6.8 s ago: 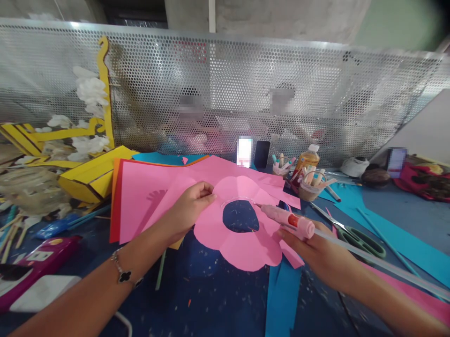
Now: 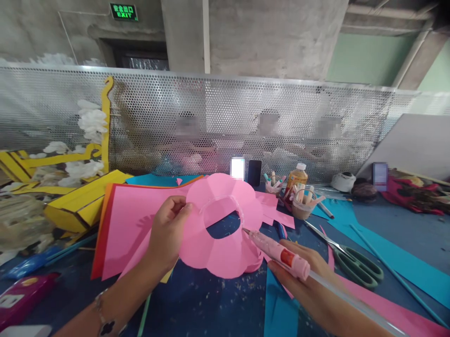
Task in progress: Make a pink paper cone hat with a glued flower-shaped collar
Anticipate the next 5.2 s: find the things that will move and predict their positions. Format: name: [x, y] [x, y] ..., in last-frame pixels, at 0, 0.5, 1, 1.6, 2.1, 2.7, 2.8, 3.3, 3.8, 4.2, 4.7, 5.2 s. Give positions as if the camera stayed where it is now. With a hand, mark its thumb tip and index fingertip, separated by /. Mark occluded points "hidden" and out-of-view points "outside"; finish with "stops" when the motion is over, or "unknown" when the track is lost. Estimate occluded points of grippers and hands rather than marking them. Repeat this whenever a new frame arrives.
pink paper flower collar: [221, 228] [221, 227] [221, 226] [221, 224] [223, 224] [209, 226] [210, 227] [210, 227] [208, 229] [208, 230] [211, 232] [215, 238]
pink hot glue gun: [278, 255] [279, 257] [277, 259] [276, 263] [273, 267] [269, 267] [271, 269] [269, 269] [269, 273] [269, 276] [269, 281] [268, 281]
left hand: [194, 204]/[189, 205] [191, 203]/[187, 204] [191, 203]/[187, 205] [191, 203]/[188, 206] [193, 206]/[190, 209] [194, 206]/[191, 210] [194, 206]/[191, 209] [195, 206]/[192, 210] [194, 207]/[192, 211] [196, 207]/[194, 211] [200, 211]/[198, 214] [203, 219]/[203, 221]

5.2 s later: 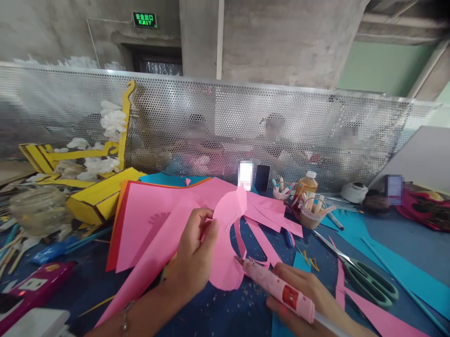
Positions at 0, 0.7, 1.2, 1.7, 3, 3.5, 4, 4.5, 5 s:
pink paper flower collar: [226, 240] [229, 243] [233, 245] [235, 247] [228, 237] [221, 230] [221, 231] [216, 229] [225, 244]
pink hot glue gun: [277, 287] [280, 296] [281, 286] [285, 285] [278, 293] [279, 292] [296, 296] [300, 283] [367, 272]
left hand: [214, 219]/[214, 221] [218, 223]/[219, 224] [223, 228]/[225, 227] [224, 230]/[226, 229] [215, 220]/[215, 221] [208, 213]/[208, 215] [206, 206]/[205, 209] [203, 202]/[199, 204] [211, 207]/[207, 205]
right hand: [271, 294]/[265, 288] [271, 296]/[287, 315] [273, 292]/[266, 291] [271, 289]/[272, 297] [267, 295]/[270, 307] [270, 293]/[265, 292] [280, 298]/[282, 306] [285, 284]/[284, 290] [353, 253]/[348, 265]

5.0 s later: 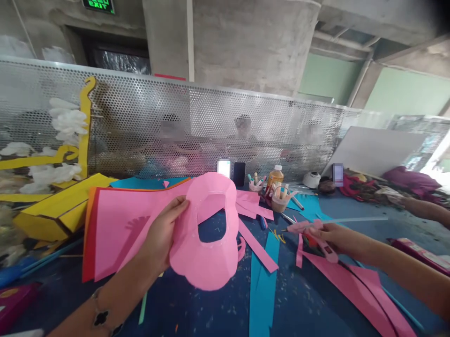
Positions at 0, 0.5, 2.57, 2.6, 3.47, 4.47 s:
pink paper flower collar: [207, 234] [209, 243] [276, 183] [277, 182] [233, 146] [205, 187]
pink paper cone: [141, 242] [141, 242] [196, 238] [199, 242] [205, 245] [205, 245]
left hand: [192, 203]/[188, 202] [200, 205]/[194, 210] [202, 225]/[203, 214] [205, 228]/[206, 217] [188, 170]/[171, 142] [160, 202]/[176, 194]
right hand: [305, 224]/[304, 235] [286, 216]/[279, 217] unknown

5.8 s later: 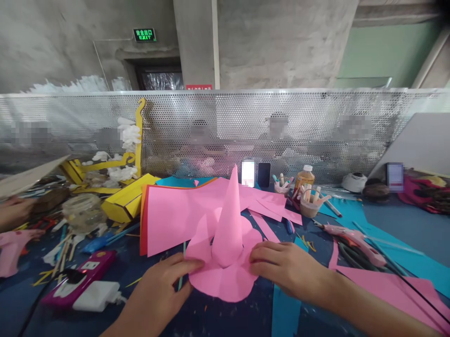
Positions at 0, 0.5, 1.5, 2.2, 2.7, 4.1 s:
pink paper flower collar: [224, 267] [228, 270] [224, 276] [225, 277] [226, 279] [233, 260]
pink paper cone: [229, 227] [235, 227] [226, 228] [227, 228] [225, 227] [241, 198]
left hand: [186, 280]/[203, 268] [217, 272]/[223, 228] [204, 281]/[212, 262] [209, 300]/[222, 284] [215, 319]/[222, 291] [242, 233]/[243, 209]
right hand: [266, 267]/[250, 274] [260, 277]/[242, 277] [259, 288]/[238, 288] [255, 286]/[239, 290] [258, 294]/[237, 291] [265, 268]/[253, 255]

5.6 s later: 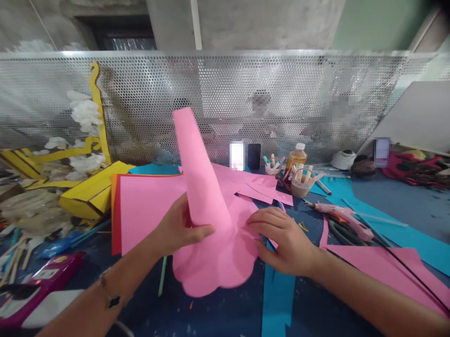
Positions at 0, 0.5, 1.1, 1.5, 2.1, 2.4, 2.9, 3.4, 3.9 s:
pink paper flower collar: [218, 253] [218, 262] [213, 241] [215, 248] [217, 256] [217, 253] [219, 256] stops
pink paper cone: [202, 185] [221, 204] [203, 188] [211, 194] [217, 202] [215, 197] [220, 203] stops
curved pink paper scrap: hidden hidden [254, 244] [274, 226] [268, 218] stops
left hand: [219, 230]/[215, 204] [231, 245]/[228, 210] [213, 218]/[211, 191] [224, 228]/[218, 199] [230, 236]/[224, 207] [226, 231]/[219, 204] [226, 239]/[228, 208] [229, 242]/[228, 209] [230, 242]/[230, 209]
right hand: [255, 241]/[245, 237] [250, 259]/[239, 260] [260, 247]/[256, 243] [274, 224]/[271, 226] [248, 256]/[235, 253] [249, 246]/[238, 242] [254, 251]/[241, 251] [253, 244]/[243, 244] [249, 256]/[240, 258]

